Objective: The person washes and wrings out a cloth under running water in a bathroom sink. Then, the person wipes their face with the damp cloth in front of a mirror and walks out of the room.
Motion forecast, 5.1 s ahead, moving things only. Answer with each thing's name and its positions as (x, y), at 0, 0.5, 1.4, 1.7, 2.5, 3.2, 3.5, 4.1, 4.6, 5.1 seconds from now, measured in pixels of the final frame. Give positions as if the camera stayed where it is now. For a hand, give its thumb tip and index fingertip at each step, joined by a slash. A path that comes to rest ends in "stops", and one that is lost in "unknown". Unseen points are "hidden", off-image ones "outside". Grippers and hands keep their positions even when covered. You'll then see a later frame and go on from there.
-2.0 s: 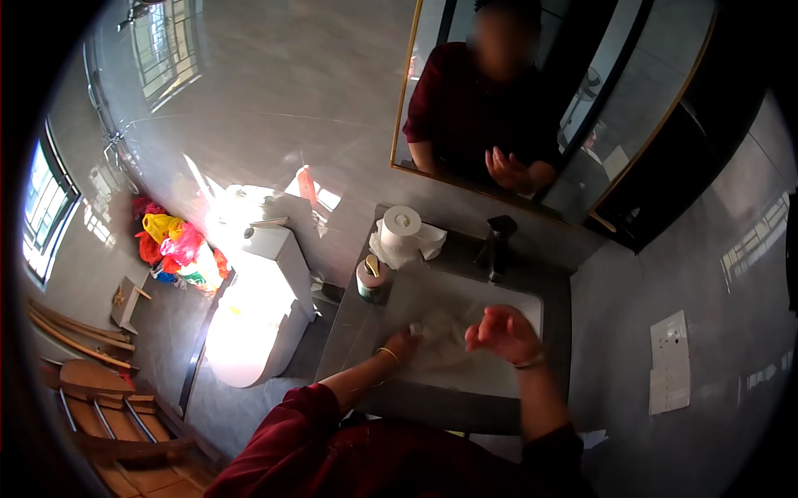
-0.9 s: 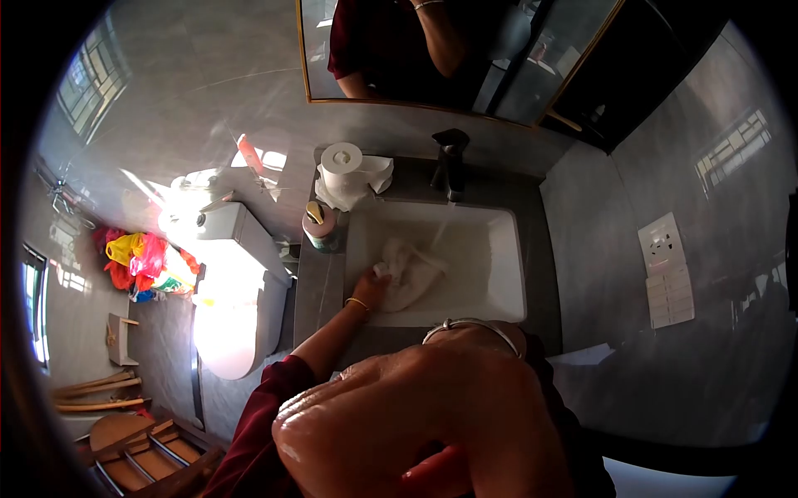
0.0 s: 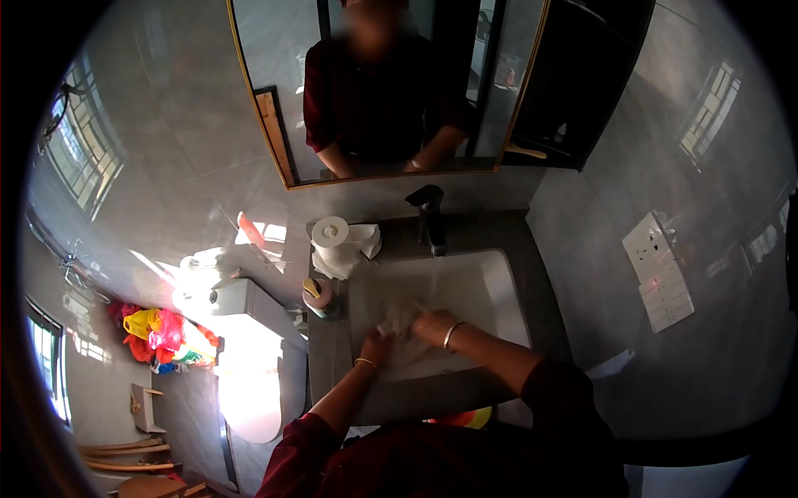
white towel with pink stripes: (401, 331) (407, 331) (388, 312) (404, 323) (415, 322) (438, 289) (438, 327) (384, 324) (384, 312) (422, 307)
left hand: (394, 333)/(386, 332) (386, 320)/(385, 317) (388, 308)/(400, 303) (390, 314)/(397, 314) (402, 330)/(397, 301) (410, 298)/(403, 283) (410, 353)/(410, 339) (398, 307)/(407, 305) (395, 307)/(403, 303) (387, 334)/(387, 320)
right hand: (418, 337)/(421, 337) (422, 311)/(429, 307) (378, 315)/(381, 311) (419, 314)/(424, 311) (423, 321)/(418, 313) (481, 279)/(473, 278) (470, 314)/(476, 308) (387, 319)/(394, 313) (364, 326)/(372, 318) (474, 300)/(470, 293)

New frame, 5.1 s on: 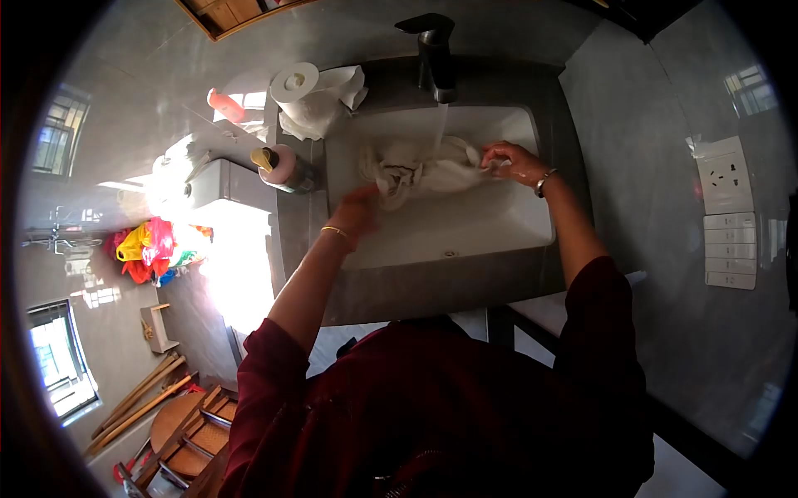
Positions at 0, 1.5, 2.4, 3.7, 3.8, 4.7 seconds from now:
white towel with pink stripes: (420, 171) (411, 177) (411, 182) (418, 169) (414, 172) (431, 197)
left hand: (375, 206)/(375, 188) (366, 155)/(391, 164) (391, 156)/(409, 159) (376, 146)/(400, 151) (368, 153)/(391, 162) (426, 174)/(422, 140)
right hand: (489, 167)/(484, 157) (420, 155)/(423, 159) (421, 159)/(428, 152) (453, 157)/(455, 149) (441, 157)/(441, 154) (415, 169)/(416, 166)

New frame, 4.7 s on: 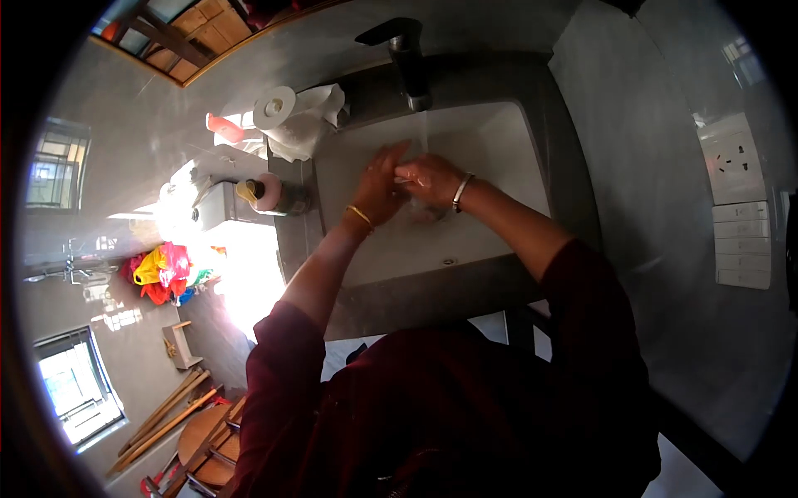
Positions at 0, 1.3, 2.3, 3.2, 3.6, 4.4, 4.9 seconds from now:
white towel with pink stripes: (423, 207) (419, 171) (429, 194) (405, 205) (417, 215) (411, 193) (407, 144)
left hand: (415, 184)/(406, 150) (367, 177)/(355, 161) (408, 231)/(398, 220) (357, 202)/(365, 192) (422, 218)/(415, 198) (360, 178)/(346, 166) (249, 23)/outside
right hand: (404, 180)/(405, 177) (520, 113)/(507, 103) (393, 53)/(365, 34) (464, 193)/(464, 163) (431, 201)/(417, 174) (486, 122)/(494, 107) outside

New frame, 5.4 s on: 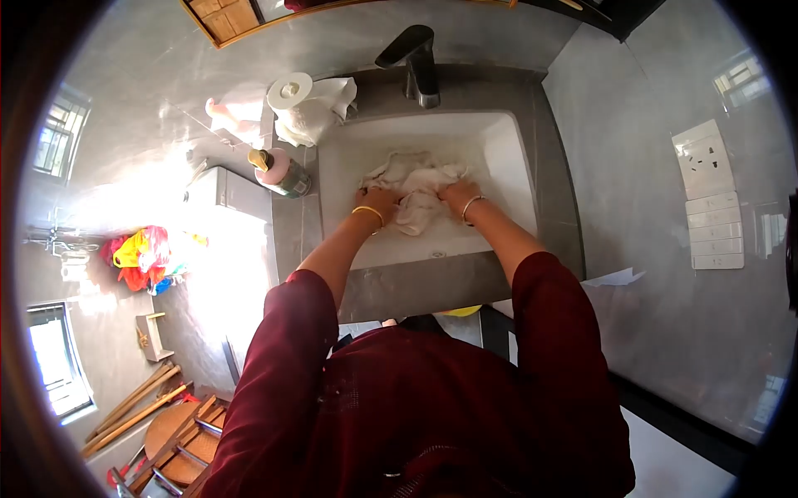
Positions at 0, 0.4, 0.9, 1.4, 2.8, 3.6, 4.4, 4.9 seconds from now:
white towel with pink stripes: (418, 190) (444, 137) (459, 143) (444, 171) (525, 165) (532, 165) (595, 158) (570, 161)
left hand: (395, 204)/(395, 200) (392, 107)/(382, 77) (382, 97)/(399, 88) (462, 84)/(462, 62) (463, 165)/(443, 146) (431, 154)/(430, 157) (526, 161)/(530, 150) (502, 160)/(499, 151)
right hand: (454, 205)/(444, 195) (547, 73)/(540, 56) (562, 88)/(556, 72) (457, 141)/(451, 100) (655, 16)/(591, 32) unknown

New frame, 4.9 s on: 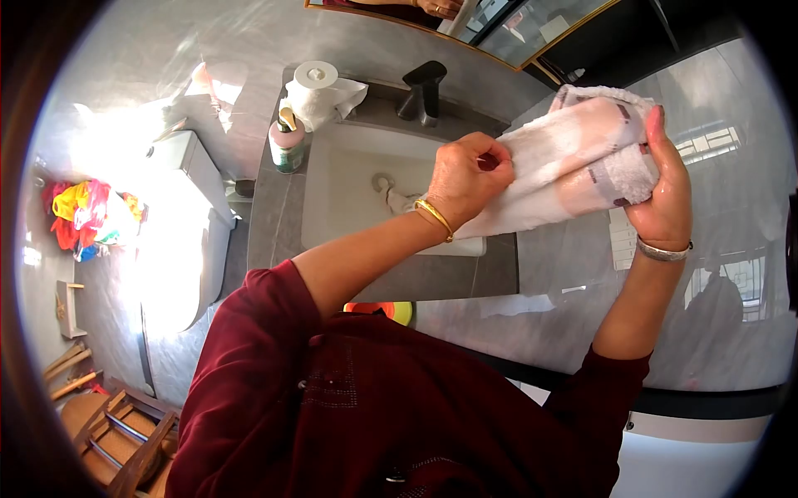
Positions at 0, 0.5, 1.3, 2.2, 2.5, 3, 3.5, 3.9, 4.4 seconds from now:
white towel with pink stripes: (555, 164) (553, 177) (581, 168) (536, 119) (474, 131) (451, 114) (458, 138) (461, 160) (489, 155)
left hand: (506, 164)/(504, 159) (484, 162)/(482, 163) (376, 183)/(372, 179) (471, 115)/(482, 99) (477, 113)/(488, 102) (443, 98)/(458, 82) (483, 116)/(502, 57) (484, 118)/(531, 80) (535, 143)/(562, 70)
right hand: (662, 113)/(622, 102) (679, 125)/(645, 116) (718, 139)/(702, 128) (685, 136)/(676, 123) (448, 175)/(445, 166) (388, 200)/(382, 187) (513, 112)/(532, 35) (482, 129)/(521, 34) (534, 111)/(531, 56)

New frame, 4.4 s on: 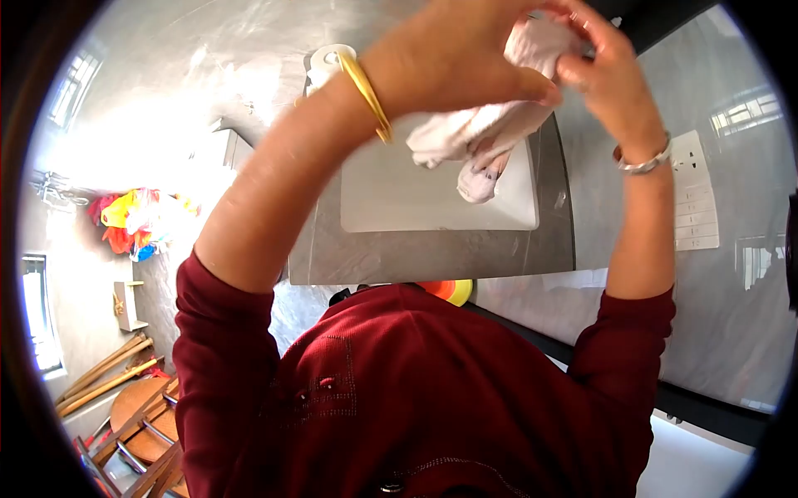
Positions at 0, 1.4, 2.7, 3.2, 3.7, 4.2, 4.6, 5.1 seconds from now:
white towel with pink stripes: (501, 118) (478, 161) (472, 156) (468, 130) (410, 124) (370, 249) (404, 174) (439, 164)
left hand: (549, 96)/(566, 2) (397, 128)/(403, 143) (458, 154)/(450, 146) (439, 156)/(428, 117) (446, 171)/(445, 169) (339, 135)/(410, 160) (332, 95)/(361, 111) (485, 173)/(500, 160)
right hand: (553, 60)/outside (566, 123)/(562, 122) (486, 115)/(491, 114) (515, 80)/(498, 83) (431, 33)/(450, 32) (438, 320)/(393, 282) (582, 143)/(553, 90) (482, 97)/(478, 102)

